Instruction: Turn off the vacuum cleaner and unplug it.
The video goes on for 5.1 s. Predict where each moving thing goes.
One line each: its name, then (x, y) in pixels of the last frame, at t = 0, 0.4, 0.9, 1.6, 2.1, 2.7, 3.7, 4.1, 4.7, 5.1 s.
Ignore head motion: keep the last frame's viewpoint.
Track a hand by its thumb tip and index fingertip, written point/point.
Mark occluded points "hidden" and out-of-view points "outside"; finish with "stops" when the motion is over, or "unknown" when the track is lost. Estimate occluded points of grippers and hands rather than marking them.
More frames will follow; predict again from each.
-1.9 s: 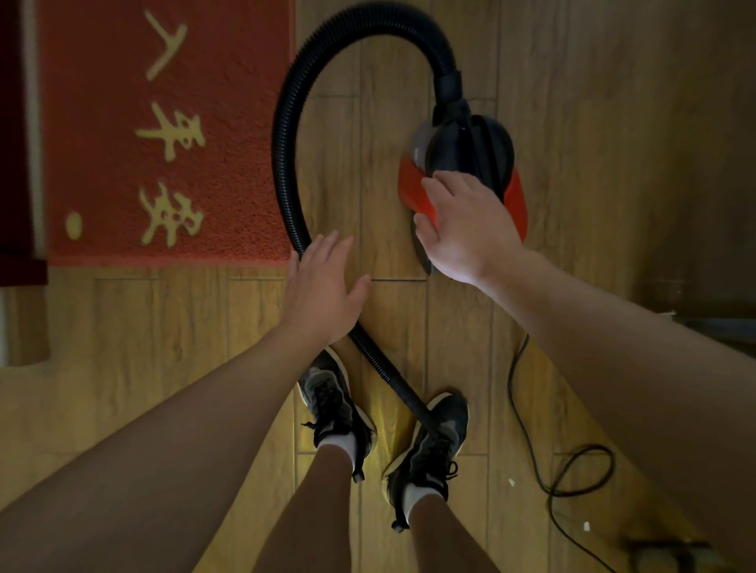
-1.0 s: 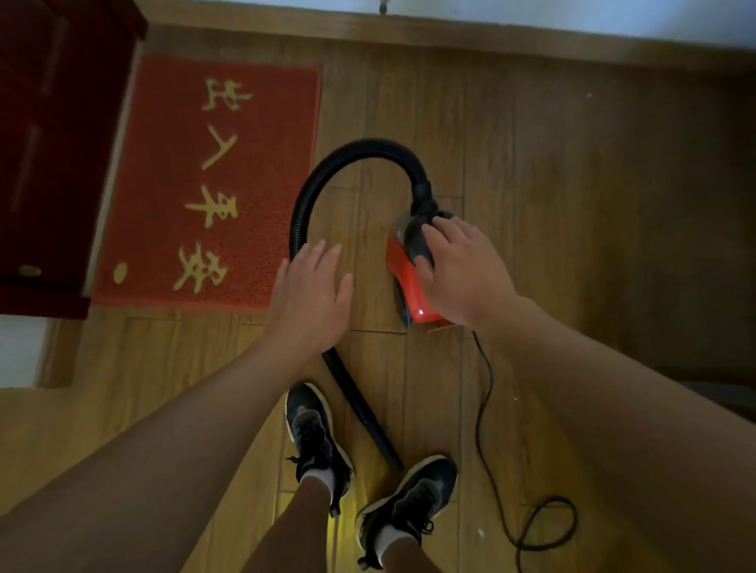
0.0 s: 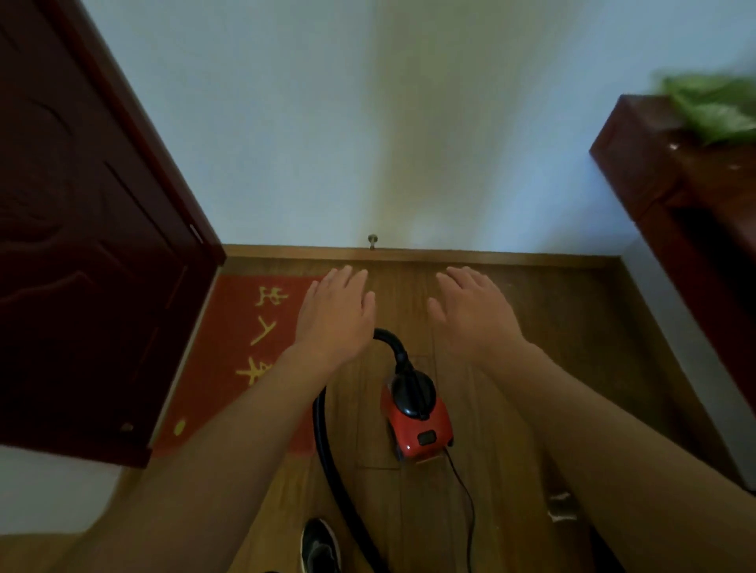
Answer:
left hand: (369, 290)/(361, 267) (406, 202)/(394, 172) (512, 121)/(499, 83) outside unknown
right hand: (432, 297)/(437, 277) (515, 201)/(513, 197) (715, 154)/(684, 165) unknown

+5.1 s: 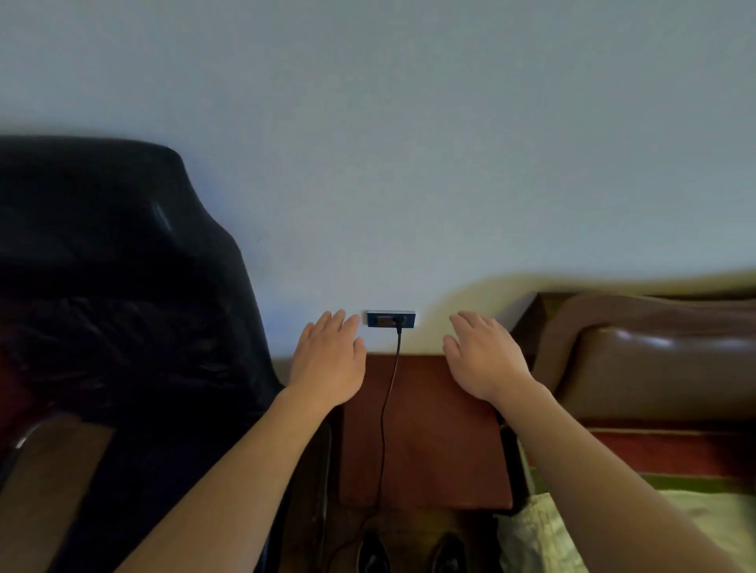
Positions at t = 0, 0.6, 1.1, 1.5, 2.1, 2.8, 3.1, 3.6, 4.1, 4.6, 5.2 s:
black power cord with plug: (383, 413) (383, 413) (383, 413) (394, 387) (397, 385) (399, 379) (400, 377) (398, 420) (400, 403) (397, 399) (372, 437)
left hand: (357, 334)/(353, 308) (375, 358)/(369, 341) (391, 376)/(383, 360) (392, 386)/(394, 377) (390, 386)/(395, 380) (386, 385)/(393, 381) (383, 384)/(390, 380) (381, 431)/(389, 429) (382, 432)/(389, 427) (385, 459)/(392, 450) (375, 570)/(382, 559)
right hand: (449, 333)/(453, 325) (424, 341)/(426, 336) (413, 340)/(413, 333) (412, 337)/(412, 335) (398, 322)/(394, 332) (398, 323)/(394, 328) (400, 323)/(395, 328) (394, 367)/(388, 374) (394, 359)/(389, 365) (393, 376)/(388, 378) (369, 455)/(362, 463)

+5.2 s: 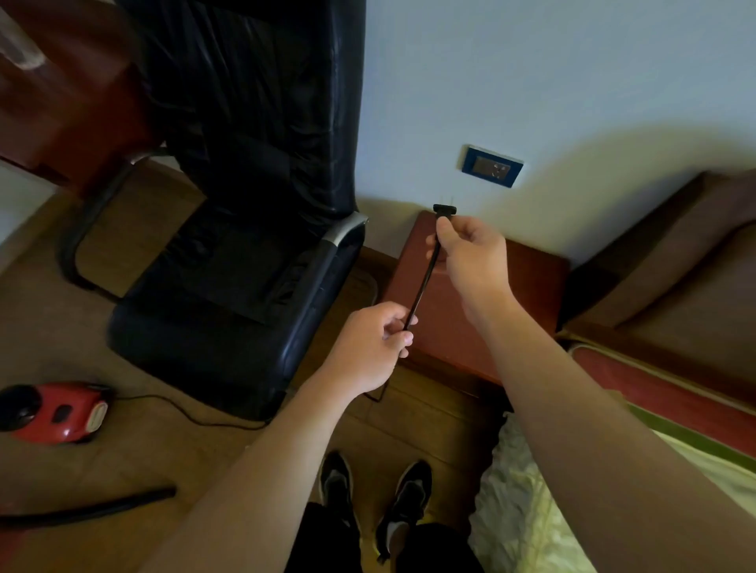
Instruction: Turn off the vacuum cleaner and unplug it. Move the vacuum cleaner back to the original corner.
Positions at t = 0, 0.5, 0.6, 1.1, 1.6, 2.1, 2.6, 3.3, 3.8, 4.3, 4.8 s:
black power cord with plug: (424, 284) (285, 346) (233, 374) outside outside outside outside outside outside outside outside
left hand: (407, 331)/(418, 321) (276, 412)/(288, 395) (230, 446)/(240, 427) outside outside outside outside outside outside outside outside
right hand: (443, 221)/(433, 224) (286, 260)/(283, 268) (227, 284)/(229, 285) outside outside outside outside outside outside outside outside

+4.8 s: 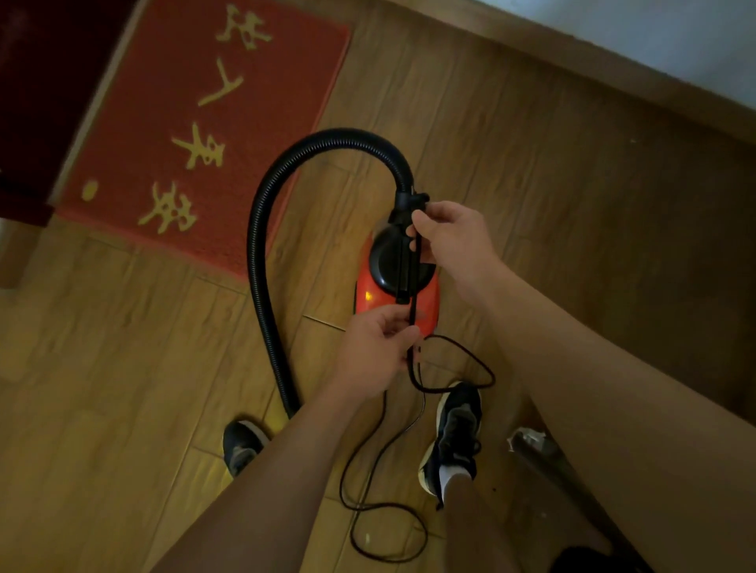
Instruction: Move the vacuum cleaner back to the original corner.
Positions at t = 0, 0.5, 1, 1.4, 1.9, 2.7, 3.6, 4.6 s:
red and black vacuum cleaner: (398, 278) (398, 278) (398, 278) (398, 278) (398, 278) (397, 275) (384, 270) (388, 271)
black power cord with plug: (415, 284) (404, 284) (403, 278) (403, 278) (402, 281) (401, 292) (389, 291) (391, 294)
left hand: (411, 331)/(418, 320) (403, 313)/(409, 304) (403, 305)/(405, 305) (403, 303)/(402, 306) (403, 305)/(401, 308) (374, 290)/(352, 267) (275, 288)/(239, 266) (285, 292)/(260, 267)
right hand: (418, 216)/(410, 213) (404, 243)/(404, 229) (399, 236)/(399, 222) (402, 236)/(405, 220) (404, 248)/(404, 227) (406, 251)/(397, 250) (393, 246)/(386, 244) (394, 246)/(386, 243)

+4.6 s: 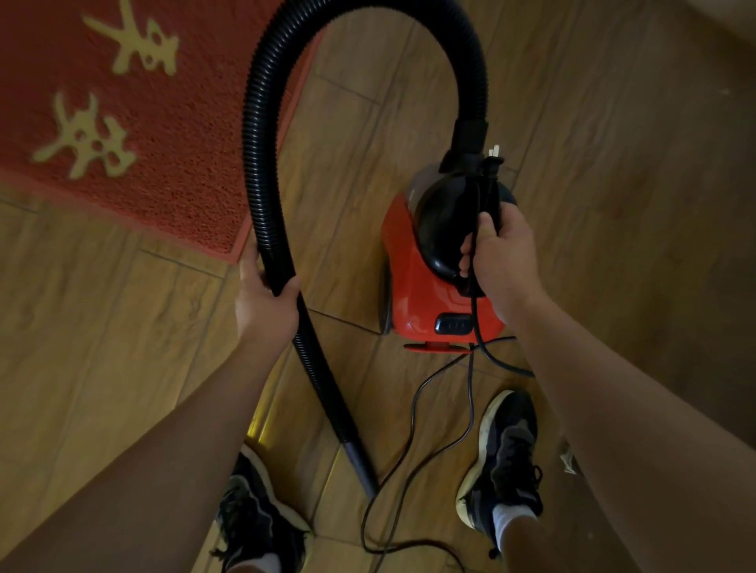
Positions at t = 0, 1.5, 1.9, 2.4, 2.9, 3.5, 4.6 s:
red and black vacuum cleaner: (446, 250) (490, 280) (658, 307) hidden hidden hidden hidden
black power cord with plug: (474, 289) (511, 330) (674, 405) hidden hidden hidden hidden
left hand: (293, 281)/(251, 241) (360, 270)/(286, 188) (362, 207)/outside unknown
right hand: (486, 215)/(470, 210) (526, 223)/(508, 224) outside/(717, 128) unknown

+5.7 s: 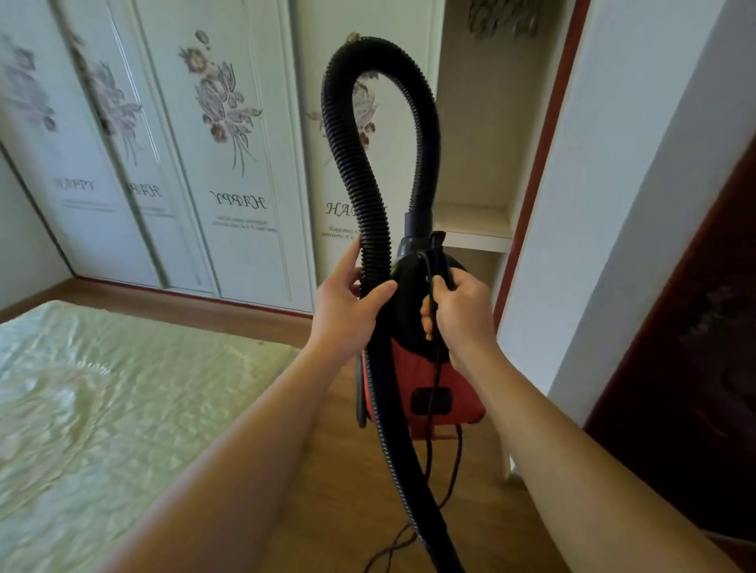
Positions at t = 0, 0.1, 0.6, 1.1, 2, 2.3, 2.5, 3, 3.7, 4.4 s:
red and black vacuum cleaner: (419, 345) (414, 330) (435, 265) (375, 242) (341, 206) (343, 190) (336, 187) (303, 182) (265, 174) (234, 169)
black power cord with plug: (437, 360) (430, 343) (443, 276) (382, 251) (349, 211) (350, 195) (344, 190) (311, 184) (272, 174) (241, 169)
left hand: (389, 280)/(373, 230) (386, 270)/(372, 224) (404, 228)/(382, 195) (348, 210)/(333, 183) (322, 185)/(310, 164) (323, 176)/(309, 156) (316, 173)/(300, 157) (283, 168)/(268, 154) (244, 161)/(231, 148) (211, 158)/(195, 145)
right hand: (438, 278)/(421, 288) (429, 269)/(415, 279) (433, 223)/(425, 234) (373, 208)/(369, 219) (341, 181)/(337, 186) (340, 169)/(337, 175) (333, 166)/(331, 171) (299, 163)/(295, 167) (257, 157)/(257, 159) (221, 153)/(223, 156)

